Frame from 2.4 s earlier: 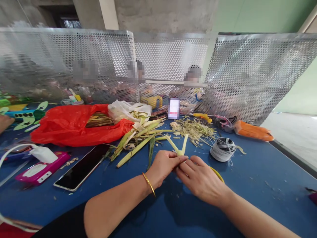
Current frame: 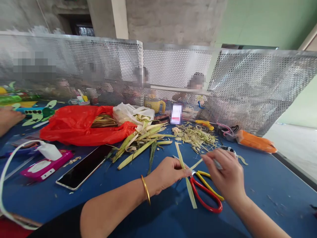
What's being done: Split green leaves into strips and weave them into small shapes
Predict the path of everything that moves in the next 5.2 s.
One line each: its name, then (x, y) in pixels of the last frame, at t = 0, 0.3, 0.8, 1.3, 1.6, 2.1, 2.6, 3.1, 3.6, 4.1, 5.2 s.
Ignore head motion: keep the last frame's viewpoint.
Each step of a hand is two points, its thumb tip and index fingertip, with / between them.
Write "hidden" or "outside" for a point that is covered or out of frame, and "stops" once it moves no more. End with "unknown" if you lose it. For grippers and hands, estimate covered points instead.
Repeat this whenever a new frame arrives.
woven cross of pale green leaf strips: (186, 173) (192, 188) (190, 181) (184, 171) (182, 160) (181, 155) (184, 160) (181, 160) (190, 184) (187, 172) (186, 163)
left hand: (197, 172)/(190, 178) (199, 182)/(188, 195) (199, 172)/(196, 188) (193, 165)/(191, 177) (187, 154)/(188, 163) (188, 158)/(187, 157) (189, 161)/(187, 159) (187, 157)/(185, 162) (199, 183)/(186, 193) (194, 164)/(189, 180) (189, 161)/(192, 163)
right hand: (202, 154)/(204, 164) (185, 168)/(187, 175) (196, 154)/(189, 157) (194, 164)/(188, 168) (209, 158)/(201, 148) (188, 178)/(181, 177) (187, 187)/(176, 185) (187, 174)/(189, 184) (188, 165)/(193, 176) (193, 162)/(190, 170) (189, 168)/(187, 177)

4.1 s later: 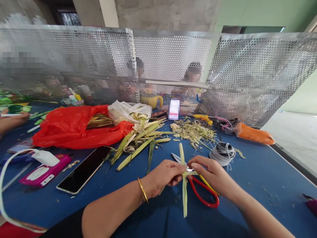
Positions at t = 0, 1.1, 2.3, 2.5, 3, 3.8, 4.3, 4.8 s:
woven cross of pale green leaf strips: (184, 173) (184, 164) (179, 154) (179, 155) (179, 157) (182, 153) (191, 151) (182, 158)
left hand: (191, 166)/(186, 181) (186, 163)/(190, 164) (183, 157)/(183, 154) (184, 158)/(183, 154) (182, 159)/(184, 156) (186, 164)/(186, 152) (173, 147)/(179, 149) (184, 157)/(188, 155)
right hand: (190, 163)/(188, 170) (187, 168)/(185, 177) (183, 170)/(186, 182) (182, 172)/(190, 183) (189, 171)/(188, 175) (187, 165)/(187, 168) (197, 158)/(193, 162) (192, 164)/(187, 167)

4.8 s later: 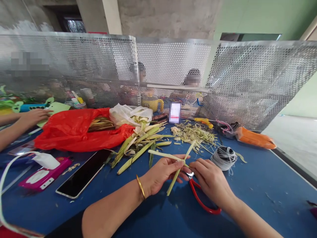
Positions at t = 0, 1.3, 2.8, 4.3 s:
woven cross of pale green leaf strips: (183, 162) (187, 184) (185, 169) (183, 168)
left hand: (186, 161)/(190, 160) (195, 181)/(192, 196) (191, 172)/(190, 167) (189, 170)/(186, 170)
right hand: (193, 168)/(188, 172) (193, 172)/(193, 176) (189, 166)/(192, 173) (190, 166)/(192, 171)

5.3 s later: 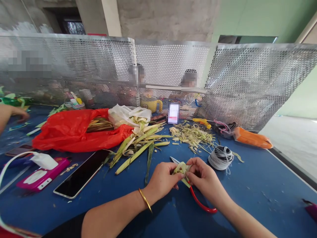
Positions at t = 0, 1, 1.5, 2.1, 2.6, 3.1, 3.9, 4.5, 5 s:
woven cross of pale green leaf strips: (181, 170) (189, 189) (188, 197) (190, 197) (184, 177) (181, 171) (182, 167) (178, 164) (181, 169)
left hand: (185, 175)/(185, 178) (192, 191)/(190, 201) (200, 193)/(195, 199) (201, 199)/(199, 213) (189, 179)/(189, 186) (187, 170)/(185, 176) (187, 165)/(186, 170) (188, 170)/(184, 168) (186, 168)/(183, 172)
right hand: (187, 173)/(186, 167) (187, 166)/(188, 173) (186, 169)/(186, 175) (183, 168)/(187, 178) (188, 167)/(190, 174) (193, 166)/(189, 163) (181, 198)/(175, 197) (186, 170)/(186, 177) (191, 170)/(190, 173)

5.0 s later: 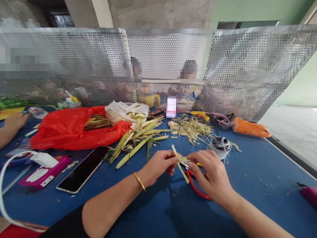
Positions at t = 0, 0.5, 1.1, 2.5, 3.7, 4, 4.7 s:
woven cross of pale green leaf strips: (179, 160) (184, 183) (179, 164) (181, 159) (176, 156) (177, 156) (180, 167)
left hand: (184, 159)/(181, 164) (193, 177)/(182, 188) (185, 158)/(182, 168) (183, 158)/(187, 161) (184, 158)/(182, 157) (185, 158)/(182, 158) (186, 162)/(188, 166)
right hand: (188, 161)/(187, 164) (181, 163)/(186, 169) (197, 144)/(193, 148) (186, 168)/(179, 167) (185, 159)/(185, 163) (183, 166)/(185, 174) (196, 149)/(193, 151)

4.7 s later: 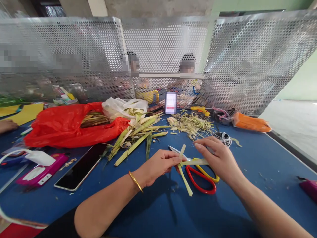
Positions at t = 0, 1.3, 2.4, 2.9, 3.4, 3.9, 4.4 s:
woven cross of pale green leaf strips: (180, 163) (185, 172) (185, 167) (185, 181) (175, 151) stops
left hand: (187, 158)/(189, 162) (190, 163)/(185, 177) (188, 166)/(186, 173) (193, 180)/(191, 186) (179, 156)/(182, 152) (183, 159)/(182, 160) (180, 156)/(179, 152)
right hand: (196, 145)/(193, 147) (184, 157)/(183, 161) (187, 155)/(187, 161) (182, 158)/(185, 165) (181, 172)/(171, 165) (179, 180)/(173, 181) (183, 159)/(184, 163)

